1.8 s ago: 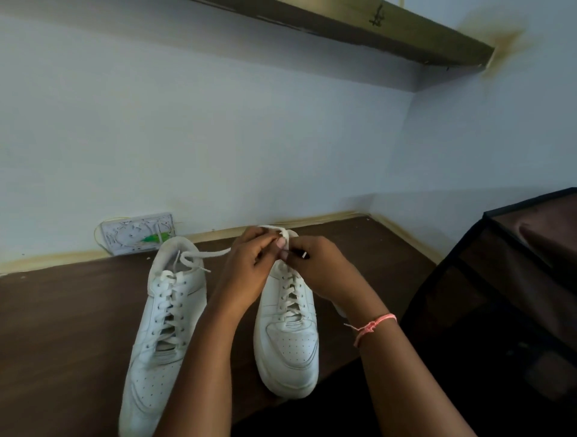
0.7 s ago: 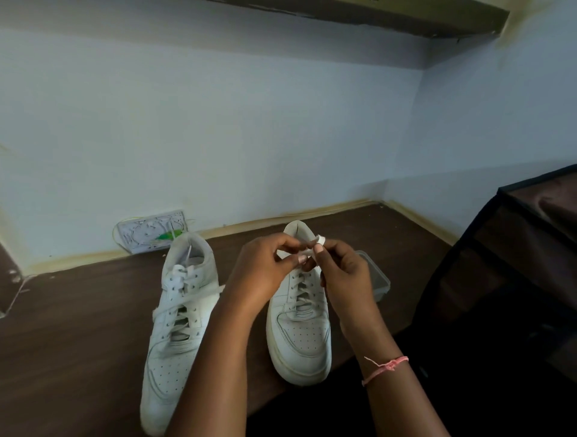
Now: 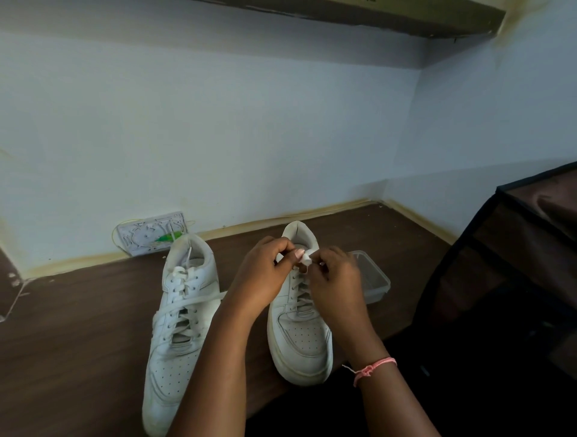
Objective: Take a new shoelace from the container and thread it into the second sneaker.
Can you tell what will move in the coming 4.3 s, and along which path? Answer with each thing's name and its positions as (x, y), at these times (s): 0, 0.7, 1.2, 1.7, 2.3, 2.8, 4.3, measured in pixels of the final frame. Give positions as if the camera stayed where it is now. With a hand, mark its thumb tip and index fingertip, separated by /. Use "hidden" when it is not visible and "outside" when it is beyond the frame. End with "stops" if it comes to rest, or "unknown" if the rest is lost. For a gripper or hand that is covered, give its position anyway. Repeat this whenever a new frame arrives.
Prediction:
left hand: (301, 249)/(301, 258) (293, 240)/(296, 254) (263, 234)/(265, 251) (293, 258)/(292, 258) (274, 254)/(272, 248) (290, 257)/(282, 258) (325, 285)/(329, 251)
right hand: (310, 262)/(304, 267) (312, 247)/(307, 242) (384, 237)/(368, 248) (337, 263)/(338, 247) (340, 262)/(341, 268) (312, 265)/(312, 264) (319, 241)/(317, 240)

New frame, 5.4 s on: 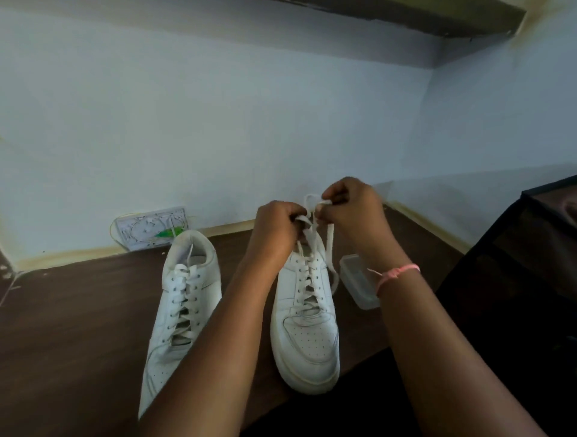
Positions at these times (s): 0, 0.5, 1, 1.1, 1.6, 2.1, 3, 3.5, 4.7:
white sneaker: (305, 311) (305, 311) (305, 310) (305, 310) (304, 312) (306, 313) (309, 314) (312, 313) (287, 295)
white sneaker: (180, 320) (180, 320) (180, 320) (180, 320) (180, 320) (180, 320) (180, 320) (180, 320) (225, 323)
white shoelace: (313, 239) (309, 256) (306, 260) (306, 260) (304, 255) (309, 255) (311, 287) (316, 259) (293, 267)
left hand: (300, 220)/(311, 217) (293, 246)/(300, 243) (285, 247)/(288, 234) (283, 243)/(291, 234) (281, 233)/(292, 216) (297, 245)/(303, 243) (297, 246)/(302, 246) (298, 240)/(294, 237) (242, 282)/(213, 275)
right hand: (323, 212)/(324, 199) (314, 222)/(313, 227) (330, 256)/(327, 258) (333, 250)/(330, 255) (312, 224)/(311, 224) (317, 235)/(312, 232) (303, 250)/(291, 213) (326, 245)/(315, 238) (265, 317)/(316, 263)

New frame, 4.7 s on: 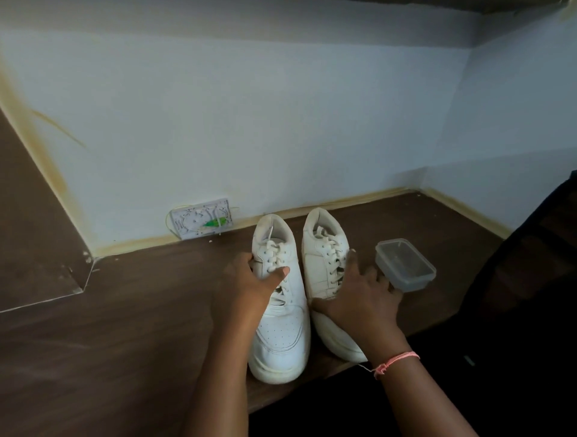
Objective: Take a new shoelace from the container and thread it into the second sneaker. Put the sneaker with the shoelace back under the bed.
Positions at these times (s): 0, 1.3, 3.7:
white sneaker: (328, 278) (310, 306) (331, 306)
white sneaker: (279, 299) (248, 261) (274, 304)
white shoelace: (333, 252) (305, 292) (335, 294)
left hand: (288, 265)/(260, 259) (279, 283)/(265, 278) (257, 349)/(261, 329)
right hand: (309, 297)/(355, 248) (294, 313)/(320, 310) (332, 351)/(354, 339)

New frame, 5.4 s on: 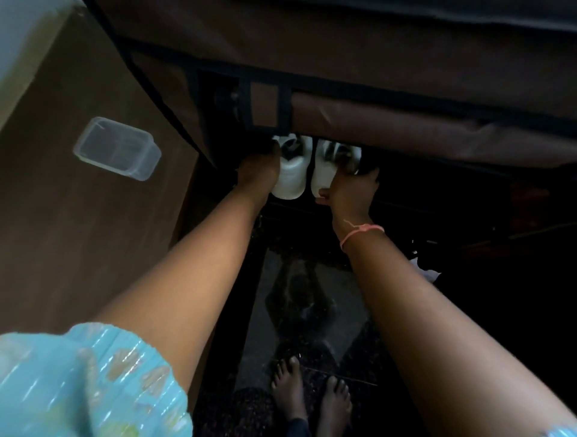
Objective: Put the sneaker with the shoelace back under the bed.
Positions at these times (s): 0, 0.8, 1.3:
clear plastic container: (117, 149) (129, 160) (309, 231)
left hand: (271, 147)/(270, 164) (130, 175)/(132, 176) (306, 260)/(289, 241)
right hand: (338, 163)/(358, 170) (145, 171)/(151, 158) (325, 254)/(327, 236)

